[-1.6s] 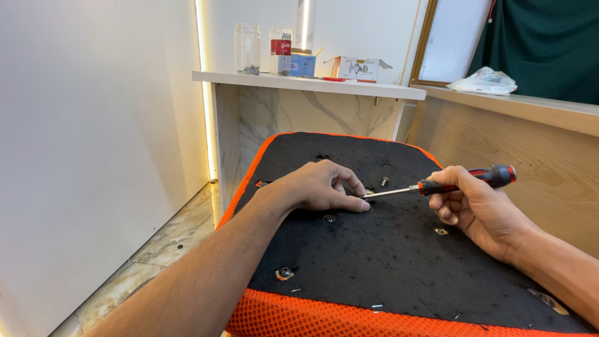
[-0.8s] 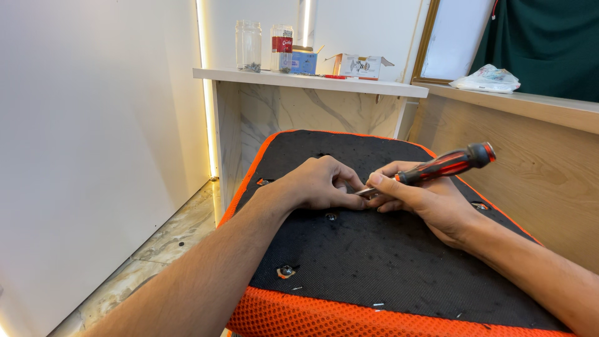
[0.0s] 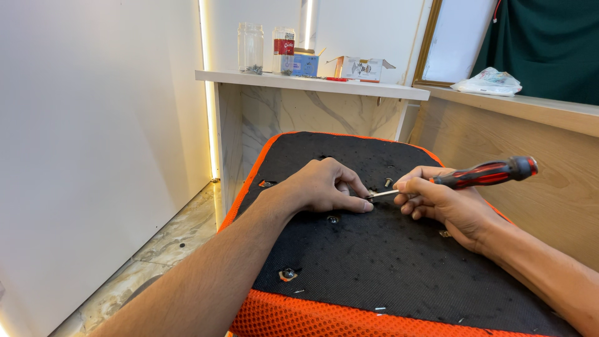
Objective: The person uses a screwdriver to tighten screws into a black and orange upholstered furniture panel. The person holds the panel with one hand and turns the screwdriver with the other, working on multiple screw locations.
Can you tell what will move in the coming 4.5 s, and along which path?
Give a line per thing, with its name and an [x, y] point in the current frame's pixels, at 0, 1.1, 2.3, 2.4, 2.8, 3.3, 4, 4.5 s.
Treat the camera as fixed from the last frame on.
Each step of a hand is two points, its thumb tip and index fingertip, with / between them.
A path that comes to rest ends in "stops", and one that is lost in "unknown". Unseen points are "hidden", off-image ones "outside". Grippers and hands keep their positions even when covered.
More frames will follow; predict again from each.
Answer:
red and black screwdriver: [451, 181] [449, 176] [446, 173] [446, 175] [432, 167] [422, 154] stops
right hand: [405, 183]/[401, 190] [406, 180]/[391, 189] [406, 180]/[394, 188] [401, 184]/[390, 192] [401, 169]/[388, 169] [400, 163]/[390, 175] [402, 162]/[396, 173] [398, 163]/[390, 175]

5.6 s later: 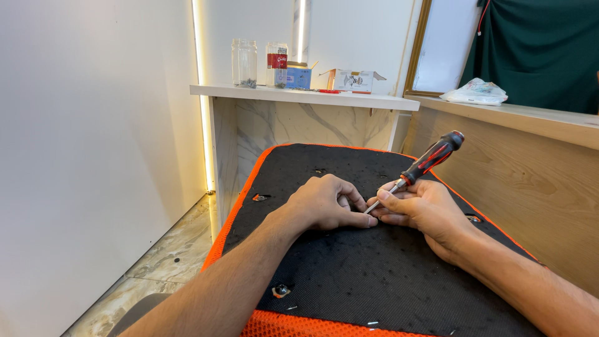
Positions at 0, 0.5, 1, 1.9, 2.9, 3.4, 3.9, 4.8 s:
right hand: [385, 192]/[381, 194] [392, 188]/[389, 191] stops

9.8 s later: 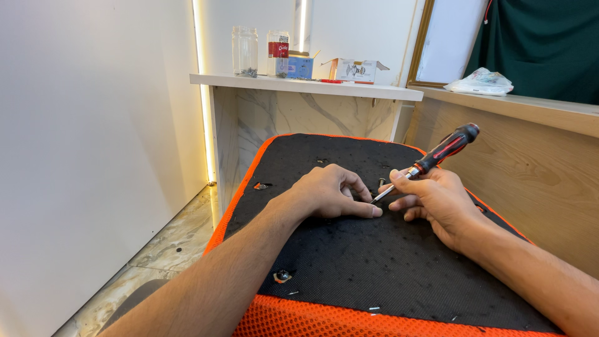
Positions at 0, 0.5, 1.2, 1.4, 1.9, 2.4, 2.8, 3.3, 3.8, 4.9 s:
red and black screwdriver: [425, 164] [423, 163] [446, 169] [442, 167] [447, 160] [431, 156] [424, 157] [421, 157] [430, 157] [427, 159]
right hand: [397, 173]/[397, 180] [392, 174]/[393, 182] [432, 165]/[422, 172] [424, 156]/[417, 163] [406, 165]/[394, 175] [386, 175]/[382, 188] [382, 180]/[381, 193] [385, 178]/[381, 194] [387, 177]/[381, 191] [385, 178]/[376, 195]

